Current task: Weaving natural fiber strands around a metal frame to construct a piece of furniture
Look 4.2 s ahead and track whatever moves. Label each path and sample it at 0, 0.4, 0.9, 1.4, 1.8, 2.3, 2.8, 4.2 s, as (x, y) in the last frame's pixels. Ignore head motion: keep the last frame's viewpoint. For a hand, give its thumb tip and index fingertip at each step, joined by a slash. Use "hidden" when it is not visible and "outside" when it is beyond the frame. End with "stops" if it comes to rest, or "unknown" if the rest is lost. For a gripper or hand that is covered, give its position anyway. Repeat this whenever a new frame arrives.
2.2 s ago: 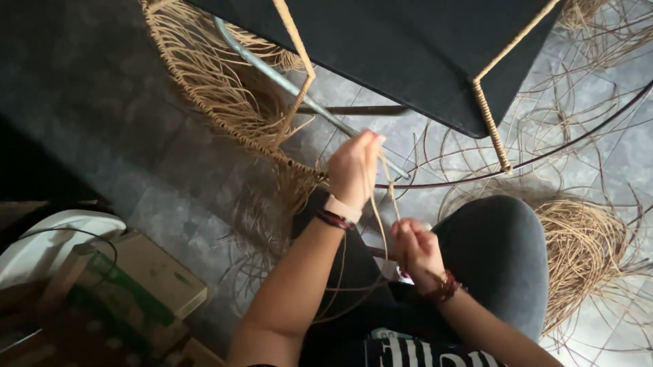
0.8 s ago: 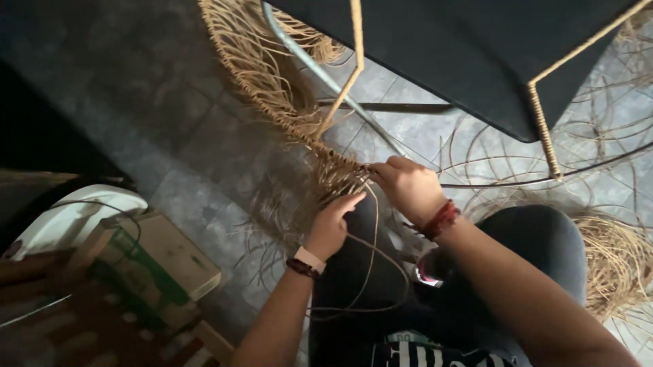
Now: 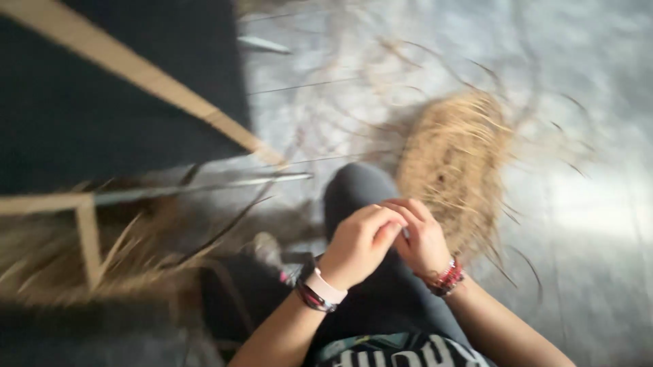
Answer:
tan fiber strand: hidden hidden hidden (497, 189) (505, 200) (532, 214) (533, 257) (542, 221)
left hand: (401, 223)/(403, 225) (459, 196)/(459, 191) (468, 193)/(468, 194) (514, 189)/(504, 217) (491, 167)/(505, 179) (513, 205)/(524, 212) (515, 301)/(511, 305) (532, 256)/(526, 264)
right hand: (390, 224)/(381, 205) (470, 203)/(460, 202) (447, 220)/(453, 219) (499, 193)/(501, 187) (521, 220)/(506, 220) (548, 203)/(540, 214) (536, 187)/(521, 182) (551, 175)/(531, 172)

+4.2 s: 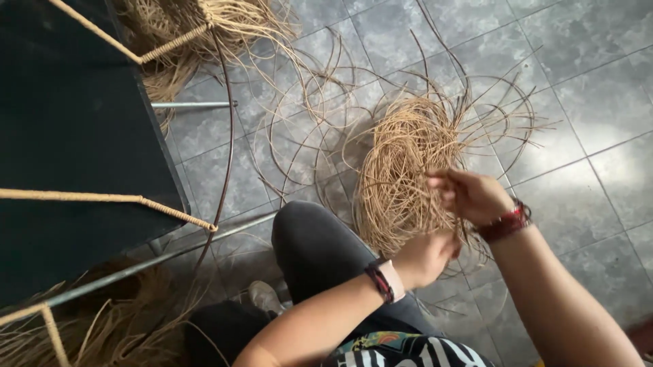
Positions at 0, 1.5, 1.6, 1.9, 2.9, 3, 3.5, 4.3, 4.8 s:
tan fiber strand: (454, 214) (416, 173) (410, 178) (380, 184) (371, 250) (303, 253) (273, 282) (224, 338) (224, 332)
left hand: (455, 248)/(454, 256) (413, 233)/(424, 255) (410, 230)/(417, 223) (377, 186)/(401, 186) (365, 271)/(355, 242) (388, 285)/(380, 242) (249, 335)/(208, 303) outside (207, 366)/(208, 358)
right hand: (449, 171)/(432, 173) (417, 182)/(392, 183) (410, 194)/(397, 207) (405, 229)/(386, 236) (407, 252)/(401, 265) (385, 272)/(388, 275) (356, 246)/(360, 246) (263, 303)/(279, 300) (252, 306)/(270, 300)

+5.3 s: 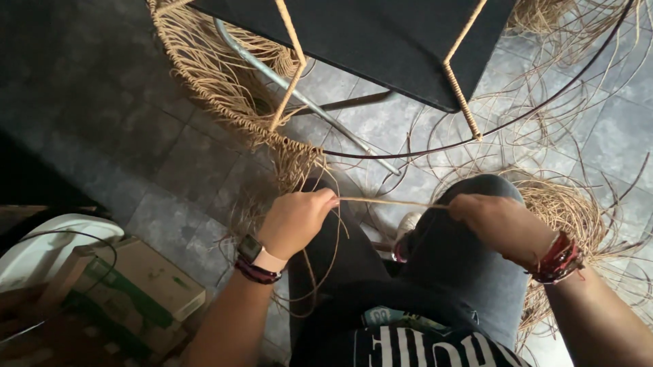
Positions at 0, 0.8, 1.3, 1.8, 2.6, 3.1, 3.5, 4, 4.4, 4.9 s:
tan fiber strand: (388, 202) (394, 165) (404, 185) (415, 160) (397, 195) (389, 201) (390, 181) (386, 188) (367, 188) (371, 184)
left hand: (338, 202)/(322, 210) (367, 179)/(378, 164) (396, 207)/(393, 209) (411, 149)/(404, 145) (400, 212)/(403, 202) (413, 251)/(408, 264) (404, 196)/(414, 195) (410, 225)/(403, 238) (406, 209)/(397, 216) (396, 203)/(393, 212)
right hand: (464, 219)/(456, 221) (409, 143)/(402, 135) (401, 195)/(399, 188) (417, 174)/(424, 158) (400, 188)/(398, 183) (403, 180)/(397, 180) (404, 182)/(398, 181) (400, 180)/(394, 180) (400, 184)/(395, 183) (396, 185)/(390, 183)

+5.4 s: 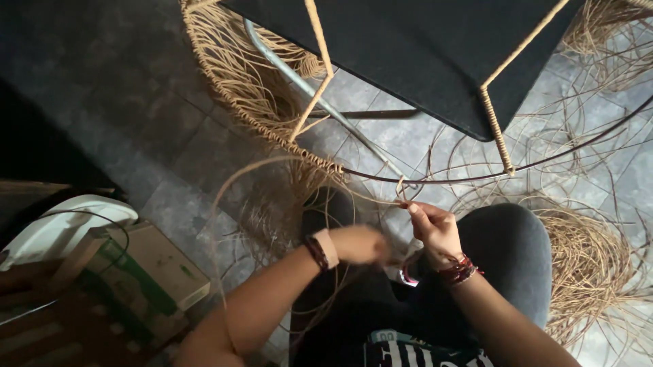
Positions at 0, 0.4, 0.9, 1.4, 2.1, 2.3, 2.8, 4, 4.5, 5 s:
tan fiber strand: (388, 203) (372, 194) (374, 165) (373, 138) (356, 214) (377, 213) (381, 213) hidden hidden hidden
left hand: (386, 256)/(380, 262) (381, 203)/(386, 191) (399, 167)/(397, 165) (388, 134)/(383, 134) (373, 218)/(379, 201) (369, 218)/(373, 232) (373, 218)/(370, 235) (527, 278)/(540, 272) (626, 304)/(627, 309) (593, 293)/(554, 313)
right hand: (411, 206)/(403, 204) (388, 211)/(381, 218) (408, 209)/(402, 204) (398, 222)/(393, 222) (379, 257)/(374, 255) (404, 230)/(404, 225) (397, 191)/(401, 187) (494, 267)/(498, 253) (595, 325)/(591, 314) (634, 297)/(610, 297)

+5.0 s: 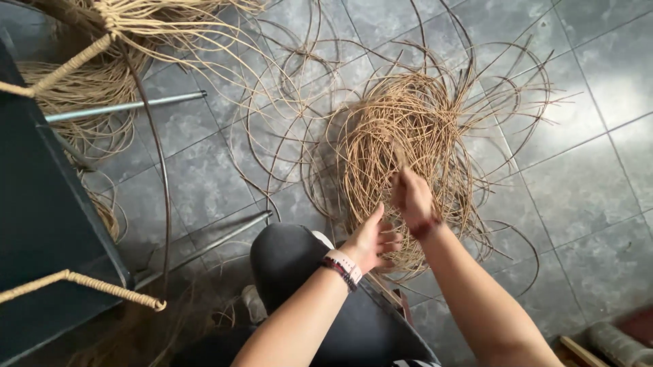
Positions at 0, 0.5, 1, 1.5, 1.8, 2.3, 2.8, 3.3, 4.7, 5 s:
tan fiber strand: (400, 163) (399, 236) (428, 256) (434, 252) (450, 258) (433, 228) (462, 282) (464, 272) (451, 284) (464, 285)
left hand: (381, 200)/(394, 225) (347, 182)/(358, 181) (426, 293)/(431, 306) (420, 255)/(434, 256) (388, 205)/(403, 213) (452, 305)/(456, 317) (424, 243)/(441, 255) (390, 205)/(398, 211) (430, 251)/(454, 284) (440, 263)/(452, 280)
right hand: (404, 166)/(394, 185) (431, 268)/(425, 266) (415, 225)/(413, 225) (452, 238)/(433, 247) (494, 279)/(470, 288) (440, 221)/(435, 235) (489, 297)/(467, 319) (465, 300)/(462, 327) (456, 298)/(459, 324) (465, 301)/(435, 309)

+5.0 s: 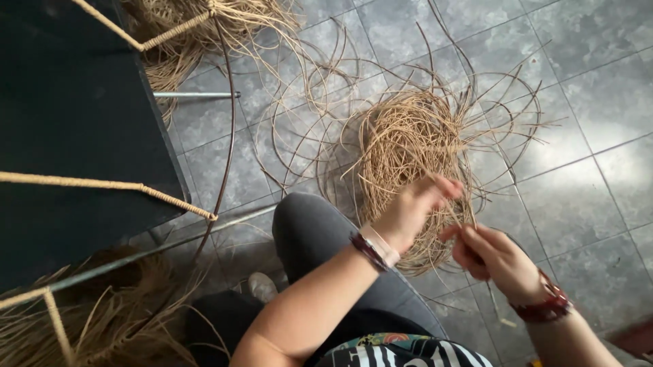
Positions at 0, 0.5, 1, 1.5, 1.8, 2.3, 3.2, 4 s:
tan fiber strand: (464, 209) (447, 203) (422, 213) (406, 203) (406, 215) (393, 204) (383, 192) (350, 227)
left hand: (446, 186)/(455, 197) (456, 198)/(464, 217) (394, 171)/(417, 177) (366, 167)/(386, 168) (388, 182)/(414, 185) (364, 174)/(390, 180) (378, 181)/(401, 180) (407, 234)/(424, 207)
right hand: (464, 228)/(439, 240) (452, 221)/(445, 241) (431, 237)/(433, 262) (432, 242)/(428, 264) (416, 245)/(418, 267) (404, 227)/(394, 234) (400, 218)/(398, 244) (409, 242)/(413, 245)

